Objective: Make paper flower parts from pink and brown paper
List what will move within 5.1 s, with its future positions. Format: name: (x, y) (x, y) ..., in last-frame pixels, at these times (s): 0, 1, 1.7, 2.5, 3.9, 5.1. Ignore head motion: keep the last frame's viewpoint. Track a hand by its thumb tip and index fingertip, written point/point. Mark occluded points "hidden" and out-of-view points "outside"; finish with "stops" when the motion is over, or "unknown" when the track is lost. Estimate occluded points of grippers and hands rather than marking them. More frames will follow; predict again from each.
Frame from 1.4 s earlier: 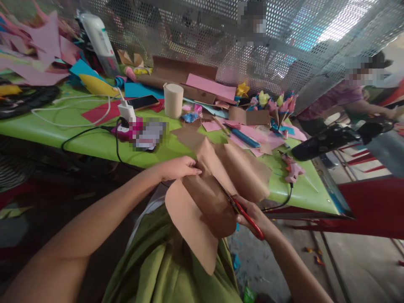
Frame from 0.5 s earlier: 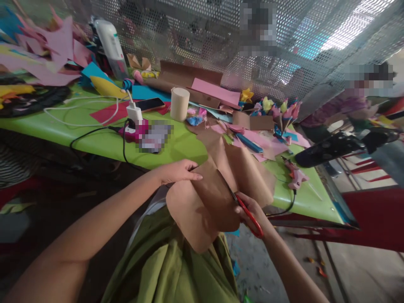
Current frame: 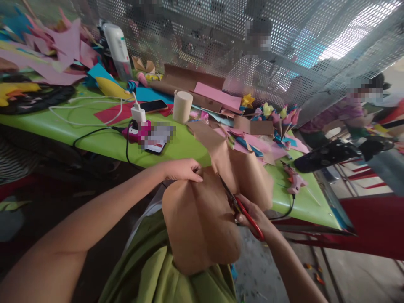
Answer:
red and yellow handled scissors: (237, 204) (241, 176) (236, 157) (236, 153) (238, 153) (235, 145)
rounded brown paper cutout: (201, 221) (207, 196) (209, 173) (204, 169) (202, 166) (199, 158)
large creased brown paper sheet: (245, 175) (245, 154) (239, 140) (239, 137) (239, 133) (233, 129)
left hand: (203, 182)/(196, 182) (213, 148)/(204, 154) (213, 135)/(206, 139) (210, 132)/(204, 137) (211, 135)/(207, 136) (208, 130)/(204, 132)
right hand: (238, 218)/(233, 210) (238, 184)/(234, 184) (234, 159)/(233, 167) (235, 158)/(234, 162) (234, 160)/(234, 160) (232, 154)/(229, 152)

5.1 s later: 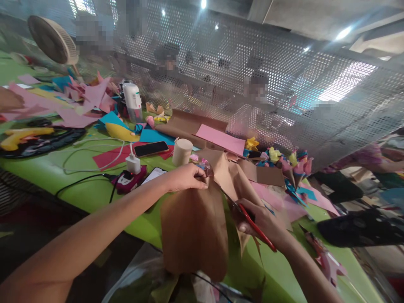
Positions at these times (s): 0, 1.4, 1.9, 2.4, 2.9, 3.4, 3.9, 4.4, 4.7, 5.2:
red and yellow handled scissors: (241, 210) (238, 207) (237, 208) (243, 191) (264, 186) (258, 190) (260, 195) (260, 194) (263, 193) (324, 199)
rounded brown paper cutout: (194, 227) (187, 231) (184, 231) (212, 215) (218, 185) (222, 199) (229, 201) (228, 202) (229, 203) (251, 194)
large creased brown paper sheet: (239, 183) (234, 183) (267, 202) stops
left hand: (208, 189)/(204, 189) (204, 189)/(202, 190) (204, 190)/(203, 190) (212, 181)/(212, 178) (199, 161)/(213, 174) (228, 185)/(222, 181) (234, 191)/(224, 183) (230, 190)/(224, 187) (224, 183)/(221, 186) (225, 188)/(219, 181)
right hand: (237, 228)/(234, 214) (228, 222)/(230, 210) (228, 220)/(234, 217) (228, 203)/(233, 191) (244, 190)/(253, 185) (238, 195)/(246, 189) (241, 197)/(251, 191) (242, 198)/(251, 189) (244, 197)/(252, 187) (298, 203)/(294, 186)

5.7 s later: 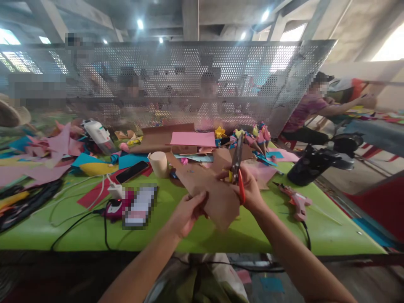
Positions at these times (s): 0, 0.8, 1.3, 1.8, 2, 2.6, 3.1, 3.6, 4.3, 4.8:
red and yellow handled scissors: (237, 171) (232, 173) (224, 180) (223, 183) (222, 183) (224, 182) (224, 183) (224, 183) (224, 186) (253, 191)
rounded brown paper cutout: (211, 192) (185, 178) (172, 172) (175, 173) (175, 173) (176, 174) (174, 172) (171, 171) (170, 169) (189, 179)
left hand: (208, 193)/(208, 195) (204, 183)/(202, 180) (195, 172)/(190, 169) (198, 172)/(196, 170) (199, 172)/(196, 171) (199, 173)/(198, 173) (197, 173)/(194, 170) (195, 173)/(193, 173) (192, 175)/(190, 173) (198, 188)/(199, 184)
right hand: (224, 186)/(228, 172) (219, 182)/(226, 171) (221, 188)/(215, 182) (218, 189)/(213, 184) (218, 189)/(212, 185) (219, 188)/(215, 188) (217, 191)/(217, 190) (216, 192)/(218, 191) (216, 193)/(218, 195) (251, 194)/(248, 188)

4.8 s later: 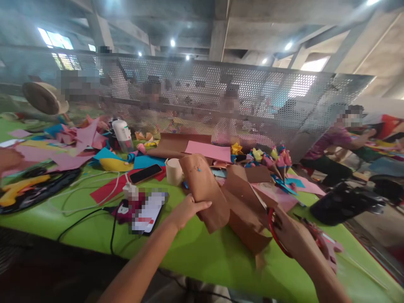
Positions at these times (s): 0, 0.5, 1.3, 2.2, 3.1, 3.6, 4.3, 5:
red and yellow handled scissors: (271, 219) (277, 238) (284, 243) stops
rounded brown paper cutout: (205, 192) (212, 203) (227, 199) (229, 199) (230, 212) (232, 214) (230, 216) (230, 222)
left hand: (215, 204)/(214, 199) (218, 216)/(218, 208) (213, 205)/(213, 210) (217, 219)/(220, 218) (216, 215)/(219, 205) (217, 217)/(221, 203) (219, 212)/(224, 207) (220, 216)/(228, 214)
right hand: (269, 221)/(265, 213) (276, 225)/(271, 219) (235, 207)/(235, 204) (232, 209)/(233, 212) (237, 206)/(241, 188) (237, 202)/(237, 200) (235, 202)/(234, 201) (234, 204)/(234, 205)

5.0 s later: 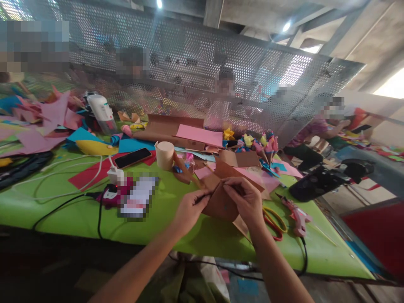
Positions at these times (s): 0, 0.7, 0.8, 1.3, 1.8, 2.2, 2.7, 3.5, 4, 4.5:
rounded brown paper cutout: (221, 203) (221, 203) (220, 205) (226, 196) (227, 199) (224, 198) (207, 171) (206, 173) (207, 177) (207, 179)
left hand: (211, 198)/(218, 195) (210, 197)/(216, 196) (210, 197)/(216, 195) (209, 198)/(208, 187) (212, 202)/(208, 202) (209, 201)/(210, 189) (199, 177)/(199, 186) (200, 179)/(203, 179) (200, 185)/(201, 192) (200, 187)/(199, 198)
right hand: (226, 186)/(225, 187) (222, 187)/(223, 178) (219, 188)/(219, 186) (233, 179)/(235, 181) (234, 180)/(236, 182) (229, 181)/(228, 184) (231, 171)/(227, 165) (221, 178)/(212, 188) (216, 182)/(213, 182) (216, 185)/(212, 185)

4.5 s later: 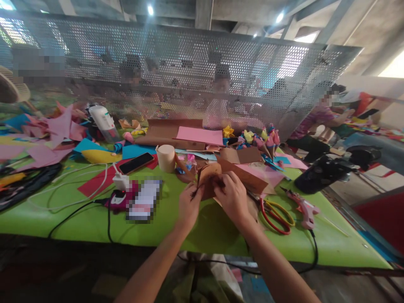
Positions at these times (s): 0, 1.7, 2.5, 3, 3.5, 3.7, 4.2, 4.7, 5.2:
red and yellow handled scissors: (269, 210) (269, 210) (269, 210) (267, 209) (294, 210) (301, 224) (249, 232) (252, 246) (238, 260)
rounded brown paper cutout: (209, 178) (215, 193) (213, 234) (194, 221) (189, 212) (198, 211) (218, 223) (205, 219) (205, 219)
left hand: (203, 186)/(203, 198) (207, 195)/(202, 207) (205, 217)/(208, 224) (182, 212)/(183, 221) (175, 211)/(180, 217) (184, 209)/(189, 215) (203, 221)/(206, 222) (199, 224)/(200, 213) (199, 224)/(200, 213)
right hand: (218, 184)/(215, 183) (272, 212)/(276, 185) (211, 198)/(211, 205) (275, 214)/(266, 201) (291, 219)/(291, 200) (286, 227)/(281, 209) (228, 233)/(239, 211) (240, 251)/(235, 223) (230, 268)/(222, 237)

